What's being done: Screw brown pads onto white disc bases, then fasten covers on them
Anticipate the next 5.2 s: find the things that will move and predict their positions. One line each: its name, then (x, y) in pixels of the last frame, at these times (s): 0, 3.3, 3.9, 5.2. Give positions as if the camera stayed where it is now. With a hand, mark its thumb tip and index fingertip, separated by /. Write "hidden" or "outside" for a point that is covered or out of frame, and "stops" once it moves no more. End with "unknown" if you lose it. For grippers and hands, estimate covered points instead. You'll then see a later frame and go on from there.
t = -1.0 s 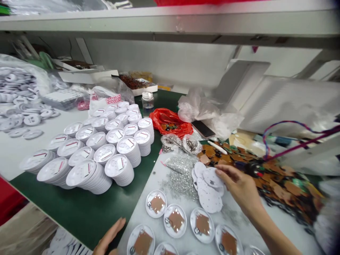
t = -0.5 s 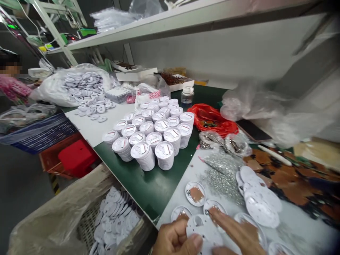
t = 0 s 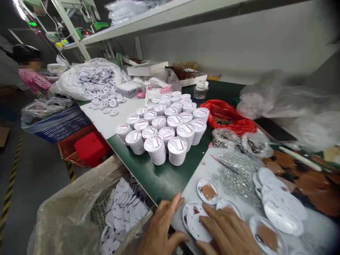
white perforated disc cover: (198, 221) (196, 214) stops
white perforated disc cover: hidden (232, 208) (209, 188) (208, 190)
left hand: (177, 235)/(179, 193) (198, 200)/(196, 170) (196, 195)/(200, 171) (196, 195)/(202, 174)
right hand: (204, 234)/(203, 220) (229, 221)/(229, 206) (210, 197)/(211, 186) (213, 199)/(207, 193)

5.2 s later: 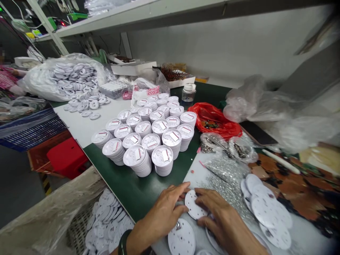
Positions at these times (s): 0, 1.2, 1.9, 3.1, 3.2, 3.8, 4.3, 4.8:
white perforated disc cover: (196, 204) (200, 212) (195, 209) (203, 212) stops
white perforated disc cover: hidden hidden (268, 211) outside (232, 253) (217, 230) (224, 233) (228, 240)
white disc base with brown pad: hidden (221, 235) (221, 235) (221, 235) (221, 235) (223, 237) (226, 239) (231, 247)
left hand: (184, 210)/(190, 185) (196, 209)/(195, 202) (190, 195)/(190, 193) outside/(229, 254) outside/(222, 236) (207, 237)/(217, 203) (220, 230)/(225, 223) (227, 230)/(226, 238)
right hand: (201, 212)/(196, 206) (204, 206)/(196, 206) (261, 215)/(260, 197) unknown

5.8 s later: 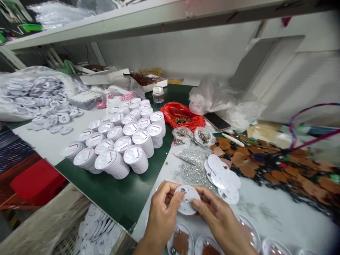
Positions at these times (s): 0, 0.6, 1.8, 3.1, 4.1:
white perforated disc cover: (186, 200) (190, 208) (190, 205) stops
white perforated disc cover: hidden hidden (226, 175) hidden (181, 245)
white disc base with brown pad: (186, 202) (191, 211) hidden hidden hidden
left hand: (183, 191)/(184, 194) (192, 207)/(187, 206) (178, 198)/(186, 195) outside/(170, 218) (171, 253)/(175, 216)
right hand: (191, 198)/(186, 196) (194, 199)/(193, 204) (222, 174)/(223, 173) unknown

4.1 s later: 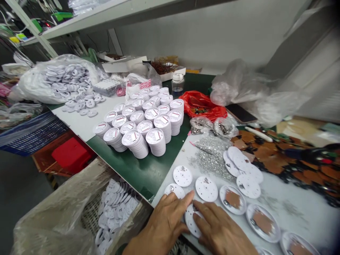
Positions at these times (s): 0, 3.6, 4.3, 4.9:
white perforated disc cover: (195, 220) hidden (208, 228) (208, 228)
white perforated disc cover: hidden (250, 221) (233, 198) (236, 201)
left hand: (186, 224)/(193, 195) (234, 224)/(231, 191) (219, 201)/(234, 180) (236, 193)/(233, 199)
right hand: (203, 223)/(193, 217) (245, 233)/(246, 220) (228, 205)/(230, 190) (242, 195)/(235, 199)

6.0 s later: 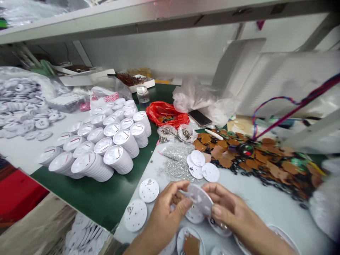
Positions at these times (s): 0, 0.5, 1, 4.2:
white perforated disc cover: (199, 198) outside hidden (189, 233)
left hand: (190, 199)/(190, 191) outside/(194, 218) outside/(185, 213) outside/(212, 253)

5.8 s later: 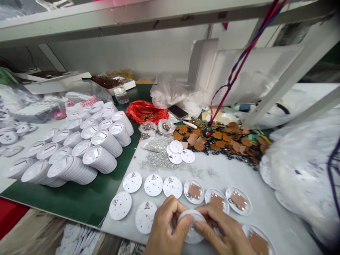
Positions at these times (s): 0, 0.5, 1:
white perforated disc cover: (192, 225) (197, 222) (199, 219)
left hand: (191, 213)/(187, 225) (192, 211)/(192, 214) (184, 210)/(190, 203)
right hand: (195, 220)/(192, 219) (200, 186)/(194, 181) (186, 158)/(188, 153)

